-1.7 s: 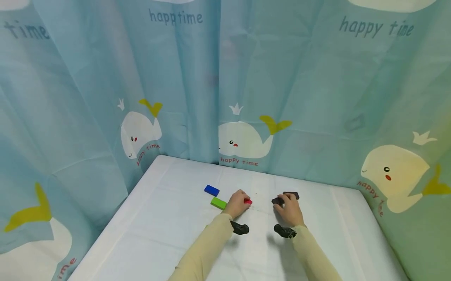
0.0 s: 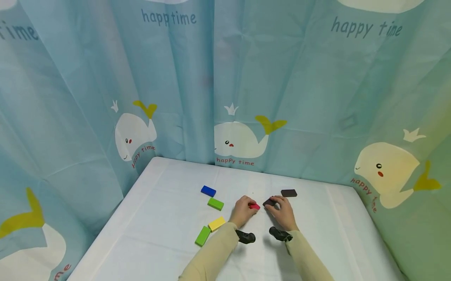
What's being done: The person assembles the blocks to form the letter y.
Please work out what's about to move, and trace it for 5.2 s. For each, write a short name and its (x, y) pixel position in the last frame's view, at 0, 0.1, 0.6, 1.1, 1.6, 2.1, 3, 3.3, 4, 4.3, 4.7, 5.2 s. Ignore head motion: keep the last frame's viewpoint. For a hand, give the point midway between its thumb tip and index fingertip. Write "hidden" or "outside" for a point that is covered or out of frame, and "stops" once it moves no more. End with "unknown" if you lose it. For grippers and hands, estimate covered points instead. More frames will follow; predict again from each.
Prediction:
dark brown rectangular block: (289, 193) (289, 193) (289, 193) (289, 193) (289, 193) (289, 193) (288, 192) (288, 192) (286, 193) (287, 194) (284, 194) (279, 191)

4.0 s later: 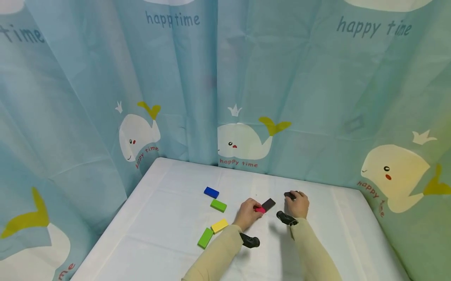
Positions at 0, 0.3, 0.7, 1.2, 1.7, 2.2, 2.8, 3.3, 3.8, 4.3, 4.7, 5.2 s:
dark brown rectangular block: (290, 195) (291, 196) (288, 196) (282, 193) (280, 194) stops
right hand: (299, 196) (299, 196) (295, 196) (290, 193) (288, 195) stops

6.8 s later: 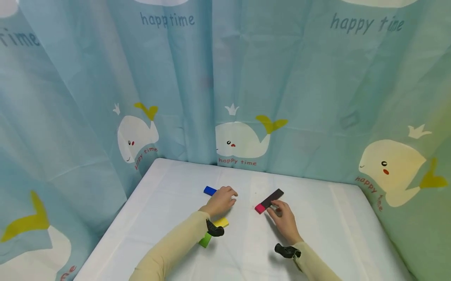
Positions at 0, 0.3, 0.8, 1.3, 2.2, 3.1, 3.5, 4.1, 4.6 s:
green rectangular block: hidden hidden (220, 204) (215, 205) (223, 205) (242, 196) (245, 198) (248, 198) (250, 199)
left hand: (246, 199) (238, 206) (232, 206) (224, 206) (234, 205) (252, 197) (254, 197) (258, 198) (260, 198)

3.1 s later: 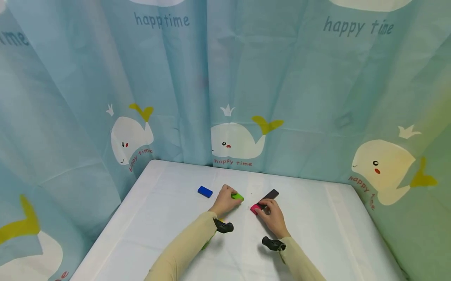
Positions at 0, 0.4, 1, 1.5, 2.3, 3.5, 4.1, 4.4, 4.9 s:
green rectangular block: (237, 197) (241, 199) (244, 199) stops
left hand: (248, 198) (250, 197) (253, 198) (256, 199) (258, 200) (258, 200) (233, 185) (213, 188) (225, 191)

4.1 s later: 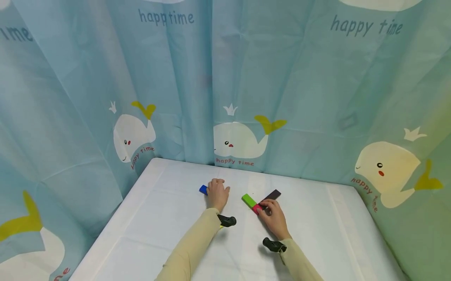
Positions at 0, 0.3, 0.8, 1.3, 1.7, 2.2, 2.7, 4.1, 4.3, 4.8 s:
blue rectangular block: (204, 190) (207, 188) (211, 186) (219, 190) (225, 191) (229, 191) (232, 184) (240, 190) stops
left hand: (235, 185) (215, 188) (226, 191) (230, 190) (236, 191) (239, 191) (243, 184) (249, 190) stops

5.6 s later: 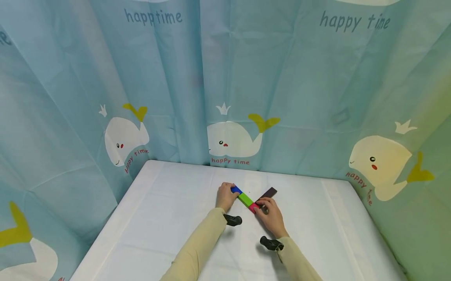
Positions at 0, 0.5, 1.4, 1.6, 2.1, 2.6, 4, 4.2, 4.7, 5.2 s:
yellow rectangular block: hidden hidden (215, 226) (218, 229) (231, 230) (244, 216) stops
left hand: (246, 190) (246, 189) (225, 227) (227, 229) (242, 229) (253, 218) (255, 216) (255, 217) (254, 216) (237, 220)

